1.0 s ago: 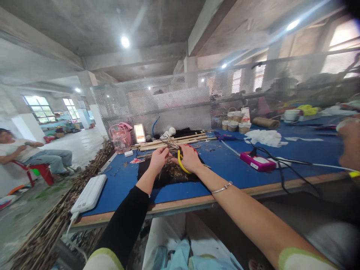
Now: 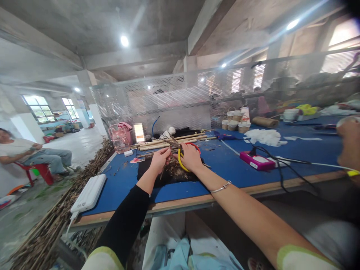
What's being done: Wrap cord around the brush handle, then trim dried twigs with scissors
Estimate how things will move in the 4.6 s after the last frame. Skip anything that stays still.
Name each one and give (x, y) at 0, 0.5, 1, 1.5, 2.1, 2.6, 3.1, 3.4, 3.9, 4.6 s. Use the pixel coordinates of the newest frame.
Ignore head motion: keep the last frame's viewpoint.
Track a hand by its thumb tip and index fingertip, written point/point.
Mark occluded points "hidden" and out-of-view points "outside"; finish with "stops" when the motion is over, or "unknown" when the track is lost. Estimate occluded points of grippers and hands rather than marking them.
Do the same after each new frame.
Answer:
dried twig: (168, 154) (168, 153) (168, 153) (165, 150) (170, 158) (174, 161) (175, 162) stops
left hand: (173, 149)/(173, 148) (173, 150)/(173, 149) (173, 150)/(173, 149) (169, 151)/(170, 149) (174, 151)/(176, 150) (178, 155)/(178, 155) (179, 157)/(178, 157) (178, 158)/(178, 158) (176, 159)/(177, 158) (178, 162)/(179, 158)
right hand: (175, 153)/(181, 144) (177, 152)/(180, 145) (177, 152)/(180, 146) (177, 152)/(181, 145) (172, 157)/(176, 147) (173, 157)/(175, 147) (172, 159)/(174, 151) (173, 158)/(175, 155) (172, 159)/(176, 157) (172, 161)/(174, 153)

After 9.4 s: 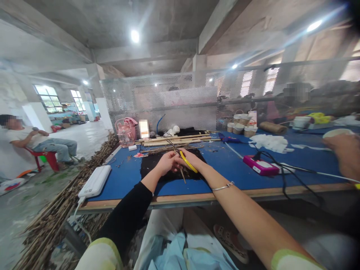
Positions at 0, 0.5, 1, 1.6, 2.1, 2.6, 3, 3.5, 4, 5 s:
right hand: (175, 161)/(176, 151) (175, 160)/(175, 152) (175, 158)/(177, 156) (180, 160)/(187, 155) (183, 158)/(184, 155) (185, 161)/(182, 152) (185, 162)/(179, 153) (182, 163)/(179, 155) (184, 162)/(184, 160) (183, 163)/(179, 157)

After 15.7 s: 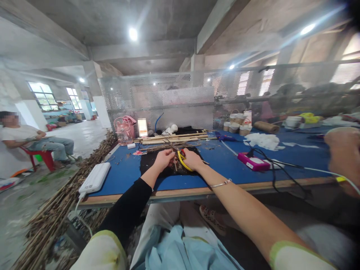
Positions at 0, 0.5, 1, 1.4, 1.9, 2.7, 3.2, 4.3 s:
right hand: (184, 159)/(183, 156) (185, 159)/(184, 156) (178, 162)/(180, 153) (180, 160)/(182, 155) (177, 159)/(182, 153) (179, 161)/(179, 155) (176, 161)/(179, 153) (183, 160)/(183, 157)

